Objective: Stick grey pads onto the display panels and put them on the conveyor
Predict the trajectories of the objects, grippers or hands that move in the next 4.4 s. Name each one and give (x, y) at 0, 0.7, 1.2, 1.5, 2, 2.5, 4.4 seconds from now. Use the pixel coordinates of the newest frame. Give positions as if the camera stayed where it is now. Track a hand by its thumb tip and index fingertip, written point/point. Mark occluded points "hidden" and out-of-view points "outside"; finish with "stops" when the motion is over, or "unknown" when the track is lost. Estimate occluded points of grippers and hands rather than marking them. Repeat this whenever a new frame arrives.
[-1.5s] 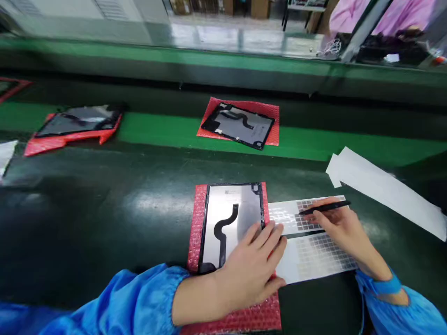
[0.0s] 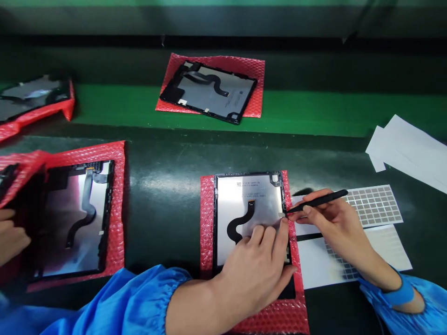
black tweezers: (318, 201) (361, 208) (379, 265) (378, 267) (378, 265) (380, 251) (260, 198)
small grey pad: hidden hidden hidden hidden (335, 267) (329, 259) (224, 209)
left hand: (291, 266)/(283, 222) (290, 260)/(282, 215) outside/(324, 283) (325, 332)/(321, 285) (320, 329)/(319, 289) outside/(321, 298) (262, 300)/(256, 246)
right hand: (302, 205)/(304, 202) (342, 212)/(342, 207) (357, 268)/(355, 261) (357, 273)/(352, 263) (355, 268)/(352, 261) (363, 256)/(365, 249) (237, 203)/(252, 197)

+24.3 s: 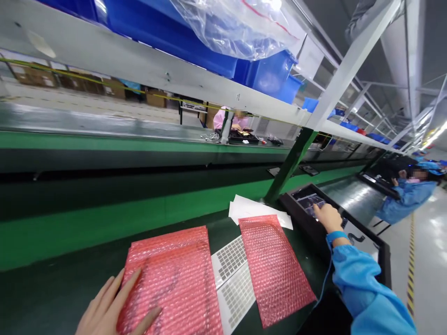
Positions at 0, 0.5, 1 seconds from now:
display panel with flex cable: (312, 205) (317, 202) (322, 198)

